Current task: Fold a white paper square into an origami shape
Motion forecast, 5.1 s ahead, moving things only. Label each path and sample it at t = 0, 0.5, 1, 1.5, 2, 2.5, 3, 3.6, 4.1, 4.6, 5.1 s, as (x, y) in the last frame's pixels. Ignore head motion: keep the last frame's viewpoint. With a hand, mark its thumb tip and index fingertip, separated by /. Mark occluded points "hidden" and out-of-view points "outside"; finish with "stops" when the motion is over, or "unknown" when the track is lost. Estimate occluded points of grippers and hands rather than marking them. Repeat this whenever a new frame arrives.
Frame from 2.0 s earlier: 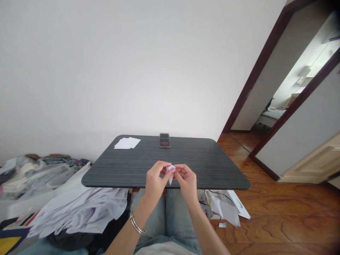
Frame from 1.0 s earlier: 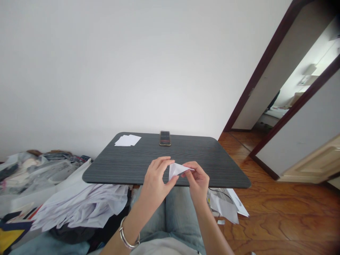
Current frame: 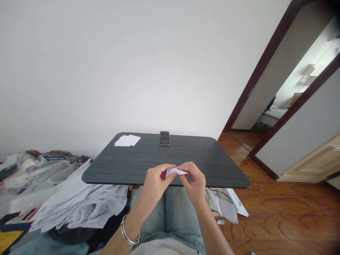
folded white origami paper: (176, 171) (176, 169) (175, 166) (171, 170) (176, 170) (176, 175) (175, 176) (176, 178) (175, 177) (174, 175) (173, 172)
left hand: (176, 174)/(177, 167) (174, 170)/(173, 171) (170, 167)/(169, 170) (177, 170)/(176, 166) (175, 171)/(177, 166) (174, 175)/(177, 170) (174, 175)/(179, 173) (174, 176)/(179, 178) (174, 176)/(176, 177) (173, 170)/(172, 173) (172, 167)/(170, 170)
right hand: (181, 172)/(177, 171) (180, 171)/(178, 170) (178, 171)/(177, 167) (178, 168)/(175, 168) (180, 170)/(178, 171) (180, 175)/(178, 178) (180, 174)/(177, 176) (182, 175)/(179, 178) (182, 176)/(178, 177) (179, 171)/(178, 174) (177, 168)/(176, 170)

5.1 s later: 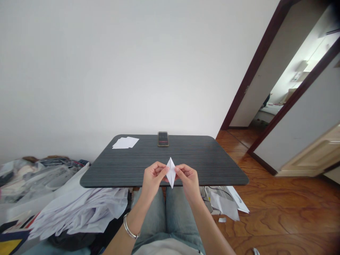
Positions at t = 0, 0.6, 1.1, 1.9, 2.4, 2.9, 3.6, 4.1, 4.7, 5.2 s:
left hand: (170, 168)/(168, 170) (170, 167)/(171, 170) (172, 172)/(168, 166) (172, 172)/(170, 168) (170, 171)/(170, 170) (170, 172)/(170, 172) (170, 172)/(170, 172) (170, 172)/(170, 172) (175, 176)/(171, 172) (173, 175)/(168, 168)

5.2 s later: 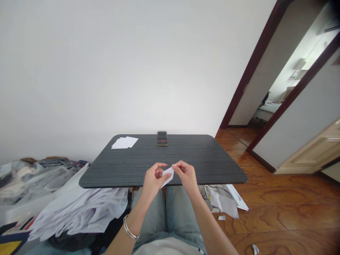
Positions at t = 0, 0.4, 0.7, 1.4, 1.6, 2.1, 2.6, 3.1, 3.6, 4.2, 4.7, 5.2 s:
folded white origami paper: (168, 175) (168, 174) (168, 174) (168, 172) (167, 171) (167, 170) (171, 170) (168, 166) (167, 166) (169, 170) stops
left hand: (172, 174)/(167, 167) (169, 171)/(166, 168) (168, 170)/(166, 165) (167, 167)/(165, 161) (165, 166)/(164, 160) (170, 172)/(168, 164) (169, 172)/(170, 170) (163, 168)/(161, 165) (161, 164)/(161, 164) (164, 167)/(165, 167) (163, 165)/(166, 165) (164, 167)/(163, 165)
right hand: (173, 165)/(174, 170) (172, 167)/(174, 170) (175, 165)/(176, 172) (177, 163)/(177, 171) (180, 161)/(175, 169) (176, 164)/(178, 172) (179, 162)/(179, 171) (174, 165)/(174, 170) (173, 168)/(172, 173) (172, 167)/(172, 172) (174, 170)/(173, 175) (176, 172)/(176, 175)

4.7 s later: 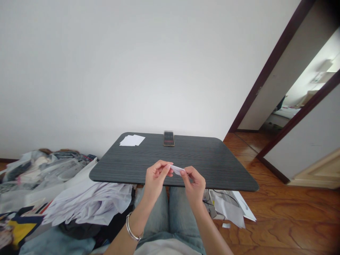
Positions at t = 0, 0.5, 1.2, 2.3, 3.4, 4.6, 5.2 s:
folded white origami paper: (176, 170) (178, 170) (179, 170) (173, 171) (172, 165) stops
right hand: (182, 171)/(181, 176) (184, 173)/(183, 176) (184, 173)/(184, 177) (175, 171)/(175, 178) (175, 163)/(176, 168) (173, 167)/(173, 169) (181, 160)/(176, 164)

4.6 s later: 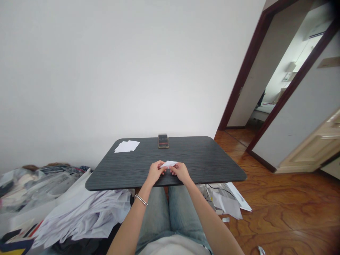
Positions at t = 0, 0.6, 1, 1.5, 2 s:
right hand: (169, 167)/(169, 169) (176, 159)/(172, 164) (170, 165)/(172, 169) (174, 161)/(173, 167) (174, 162)/(174, 165)

